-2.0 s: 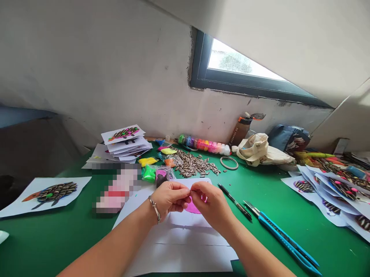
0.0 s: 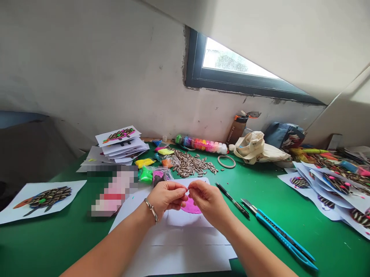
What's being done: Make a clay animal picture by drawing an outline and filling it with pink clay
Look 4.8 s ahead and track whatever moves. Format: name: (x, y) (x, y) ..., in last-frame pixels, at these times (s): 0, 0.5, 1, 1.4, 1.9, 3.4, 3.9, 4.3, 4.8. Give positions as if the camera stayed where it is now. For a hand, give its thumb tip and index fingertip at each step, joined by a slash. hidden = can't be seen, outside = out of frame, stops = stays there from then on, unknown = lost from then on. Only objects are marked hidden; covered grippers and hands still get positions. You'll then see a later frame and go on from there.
small dark brown clay piece: hidden hidden (192, 187) (195, 180) hidden (200, 188) stops
left hand: (190, 189)/(186, 192) (190, 188)/(186, 190) (189, 188)/(184, 191) (188, 186)/(185, 188) (190, 185)/(185, 191) (175, 177)/(173, 180) (175, 178)/(171, 179) (188, 189)/(181, 194) (193, 197)/(188, 199)
right hand: (191, 190)/(189, 196) (191, 190)/(190, 195) (194, 182)/(196, 191) (196, 179)/(198, 183) (201, 175)/(203, 185) (201, 192)/(200, 192) (204, 192)/(202, 191) (204, 191)/(204, 201) (206, 193)/(203, 197)

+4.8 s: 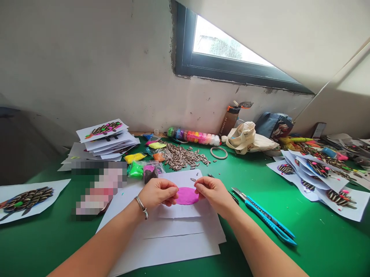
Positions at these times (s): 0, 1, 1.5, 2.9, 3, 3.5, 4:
small dark brown clay piece: (193, 179) (191, 178) (190, 179) (191, 194) (192, 194) hidden hidden
left hand: (183, 190)/(179, 192) (174, 186)/(171, 188) (174, 185)/(171, 187) (174, 185)/(171, 186) (174, 186)/(172, 186) (175, 189)/(174, 188) (175, 190)/(175, 189)
right hand: (196, 185)/(194, 189) (193, 186)/(192, 187) (195, 185)/(192, 185) (195, 189)/(189, 186) (195, 192)/(190, 192) (196, 203)/(191, 205) (195, 208)/(187, 204)

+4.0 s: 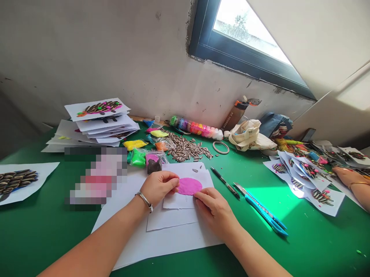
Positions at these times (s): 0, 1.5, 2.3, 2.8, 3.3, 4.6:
right hand: (200, 200)/(192, 196) (203, 203)/(193, 200) (200, 204)/(191, 200) (200, 202)/(194, 200) (201, 204)/(194, 203) (203, 202)/(195, 204)

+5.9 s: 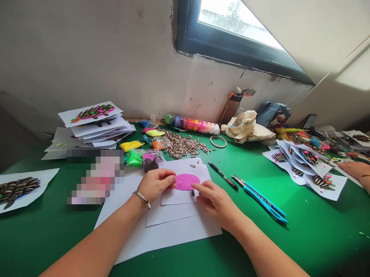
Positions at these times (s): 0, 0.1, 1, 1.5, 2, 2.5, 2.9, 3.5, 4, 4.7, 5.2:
left hand: (179, 177)/(177, 176) (179, 177)/(177, 176) (179, 175)/(176, 177) (187, 178)/(188, 195) (177, 182)/(180, 189) (178, 195)/(179, 203) (181, 197)/(181, 203) (178, 195)/(182, 200) (176, 193)/(182, 198) (177, 192)/(183, 196) (178, 191)/(184, 196)
right hand: (200, 197)/(189, 191) (200, 197)/(189, 192) (202, 192)/(193, 185) (185, 187)/(178, 186) (191, 191)/(187, 195) (189, 193)/(188, 200) (190, 196)/(184, 199) (190, 199)/(184, 203) (191, 199)/(183, 200) (191, 200)/(185, 203) (194, 201)/(188, 207)

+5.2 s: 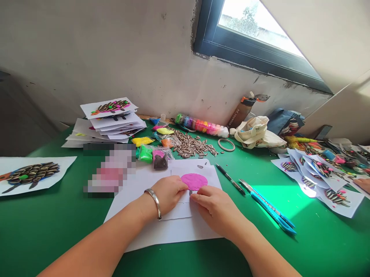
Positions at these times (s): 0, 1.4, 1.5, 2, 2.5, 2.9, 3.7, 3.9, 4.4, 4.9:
left hand: (186, 189)/(191, 194) (186, 197)/(186, 200) (185, 197)/(185, 202) (174, 177)/(178, 181) (172, 179)/(175, 182) (172, 179)/(174, 183) (174, 179)/(177, 181) (180, 183)/(180, 181) (180, 190)/(179, 184) (180, 191)/(179, 183)
right hand: (201, 201)/(195, 205) (203, 198)/(194, 198) (203, 198)/(194, 197) (201, 196)/(188, 191) (208, 192)/(192, 187) (202, 190)/(190, 185) (201, 189)/(188, 186) (198, 184)/(187, 181) (196, 182)/(190, 178) (191, 187)/(189, 178)

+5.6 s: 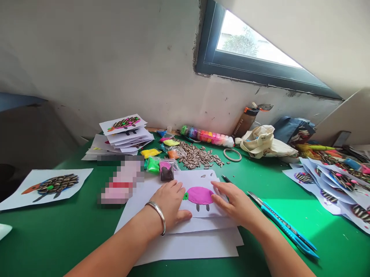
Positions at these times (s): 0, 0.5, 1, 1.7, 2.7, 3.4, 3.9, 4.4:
right hand: (212, 194)/(209, 183) (207, 193)/(203, 187) (203, 195)/(201, 191) (198, 198)/(196, 187) (227, 199)/(213, 193) (232, 218)/(213, 200) (235, 213)/(213, 199) (233, 210)/(212, 194)

